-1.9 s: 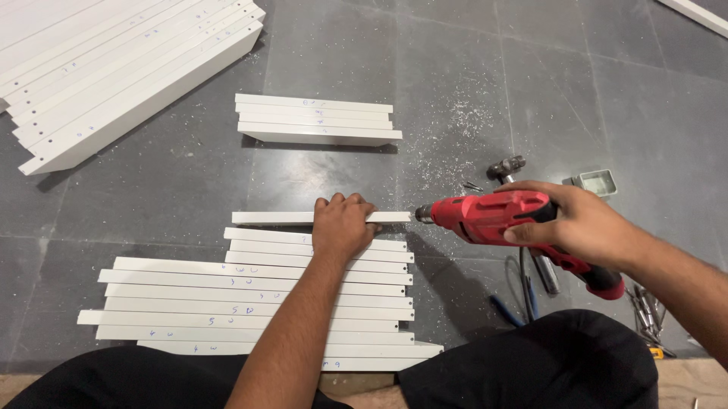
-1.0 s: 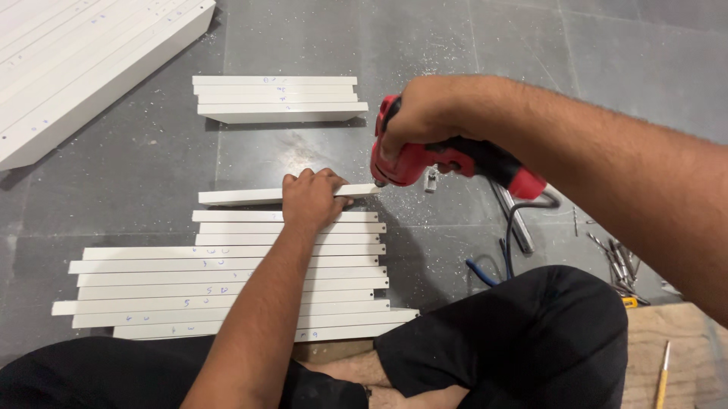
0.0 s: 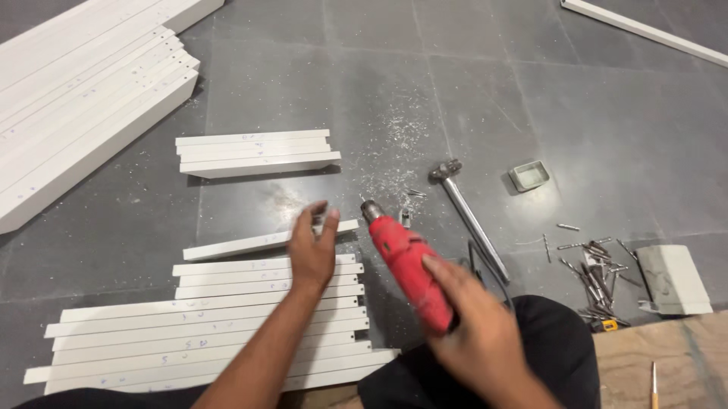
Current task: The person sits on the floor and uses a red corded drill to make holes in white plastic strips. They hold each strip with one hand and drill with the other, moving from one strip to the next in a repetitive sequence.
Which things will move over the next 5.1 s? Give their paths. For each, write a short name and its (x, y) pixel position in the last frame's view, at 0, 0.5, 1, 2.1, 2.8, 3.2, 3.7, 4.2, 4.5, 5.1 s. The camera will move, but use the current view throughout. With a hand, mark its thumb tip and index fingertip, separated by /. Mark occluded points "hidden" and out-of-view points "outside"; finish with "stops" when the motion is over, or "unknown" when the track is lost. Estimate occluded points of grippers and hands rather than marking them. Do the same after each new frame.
red corded drill: (415, 278) (392, 312) (460, 223) (422, 245) (397, 233) (363, 229) (376, 233) (426, 256) (422, 251) (402, 233)
short white plastic strip: (272, 241) (272, 241) (276, 226) (252, 246) (253, 251) (258, 253) (263, 251) (254, 247) stops
short metal drill bit: (362, 198) (333, 224) (374, 183) (339, 241) hidden hidden hidden (342, 242) (337, 242) hidden
left hand: (334, 212)/(324, 202) (359, 225)/(360, 250) (326, 219)/(308, 208) (327, 245)/(311, 242) stops
right hand: (421, 321)/(430, 259) (418, 353)/(407, 289) (468, 260)/(463, 202) (429, 269)/(418, 216) (367, 244)/(382, 222) (359, 242)/(377, 231) (380, 246)/(387, 232) (420, 279)/(421, 230) (411, 274)/(413, 224) (377, 248)/(385, 213)

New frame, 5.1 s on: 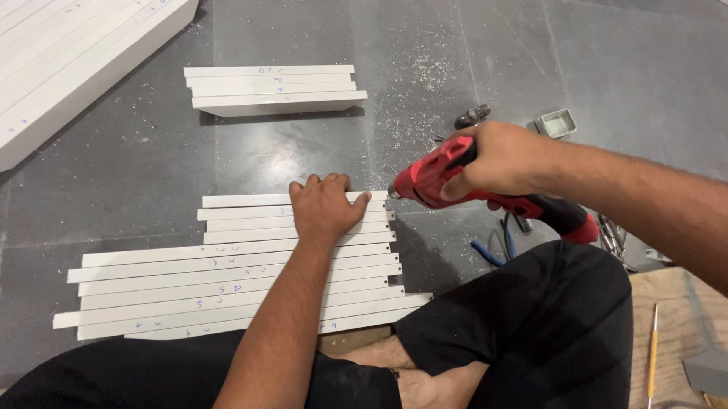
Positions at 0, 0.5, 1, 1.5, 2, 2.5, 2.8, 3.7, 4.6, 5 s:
red corded drill: (466, 182) (460, 185) (466, 178) (448, 173) (448, 164) (460, 182) (476, 204) (454, 148) (474, 232) (497, 271)
short white plastic strip: (296, 199) (294, 193) (295, 199) (295, 200) (292, 200) (294, 200) (295, 198) (295, 200) (308, 177) (308, 177)
short metal drill bit: hidden hidden hidden hidden hidden hidden (383, 194) (384, 197) (413, 158) (470, 163)
left hand: (368, 197)/(345, 195) (368, 197)/(346, 191) (368, 198)/(347, 195) (367, 200)/(346, 196) (365, 200)/(344, 197) (367, 200)/(345, 196) (366, 197)/(346, 195) (366, 198)/(346, 194) (383, 172)/(368, 168) (482, 179)/(478, 201)
right hand: (443, 197)/(443, 162) (441, 201)/(442, 167) (448, 194)/(446, 163) (432, 187)/(432, 158) (421, 177)/(421, 156) (445, 206)/(440, 161) (463, 223)/(459, 188) (419, 160)/(424, 147) (485, 268)/(478, 207) (504, 296)/(536, 250)

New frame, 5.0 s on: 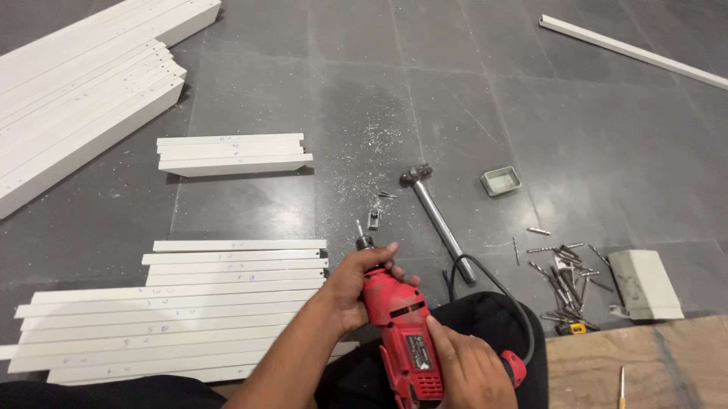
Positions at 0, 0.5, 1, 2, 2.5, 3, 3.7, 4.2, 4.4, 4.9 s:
red corded drill: (404, 335) (471, 332) (466, 329) (443, 325) (435, 312) (456, 326) (454, 347) stops
short metal drill bit: (359, 228) (435, 226) (432, 227) (364, 194) stops
pointed metal drill bit: (387, 195) (387, 195) (387, 195) (387, 195) (389, 194) (443, 205) (449, 219) (437, 209) (436, 201) (430, 205)
left hand: (390, 243)/(387, 264) (464, 249)/(458, 259) (457, 247)/(448, 258) (436, 255)/(431, 268) (433, 259)/(425, 273) (465, 270)/(460, 275) (445, 223)/(458, 236) (431, 209)/(439, 224) (431, 207)/(439, 223) (426, 211)/(437, 224)
right hand: (416, 364)/(436, 313) (489, 356)/(504, 318) (477, 358)/(497, 316) (426, 204)/(427, 193) (390, 203)/(393, 197) (449, 213)/(441, 208) (458, 216)/(452, 201) (465, 368)/(484, 349) (470, 361)/(490, 355) (477, 351)/(495, 368)

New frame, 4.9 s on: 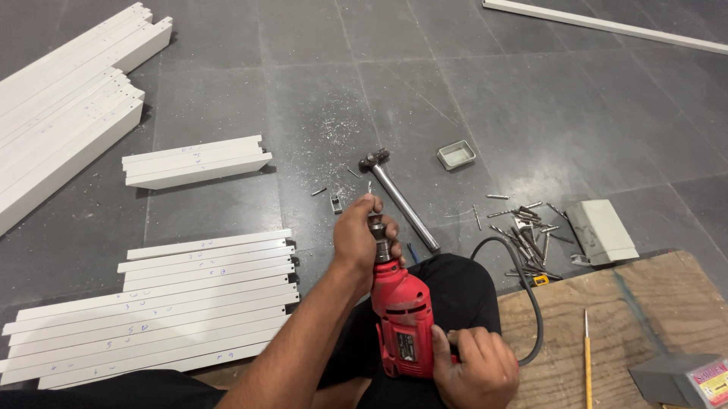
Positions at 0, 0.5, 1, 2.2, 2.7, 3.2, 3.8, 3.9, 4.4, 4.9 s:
red corded drill: (404, 322) (402, 319) (407, 322) (409, 319) (410, 324) (418, 331) (408, 331) (412, 333) (422, 339) (429, 348)
pointed metal drill bit: (370, 190) (374, 217) (375, 219) (377, 218) (381, 219) (390, 221) (365, 206) (369, 206) (407, 192) (406, 230)
left hand: (368, 196)/(379, 207) (366, 208)/(393, 226) (409, 237)/(402, 247) (408, 238)/(404, 246) (415, 237)/(406, 248) (406, 235)/(414, 241) (375, 228)/(400, 214) (379, 230)/(405, 222) (398, 264)/(410, 233) (406, 282)/(425, 278)
right hand: (434, 326)/(453, 341) (436, 325)/(451, 340) (442, 322)/(453, 341) (443, 324)/(452, 333) (446, 328)/(455, 338) (427, 213)/(410, 220) (404, 188)/(386, 200) (382, 192)/(377, 219) (406, 195)/(404, 177) (409, 229)/(400, 214)

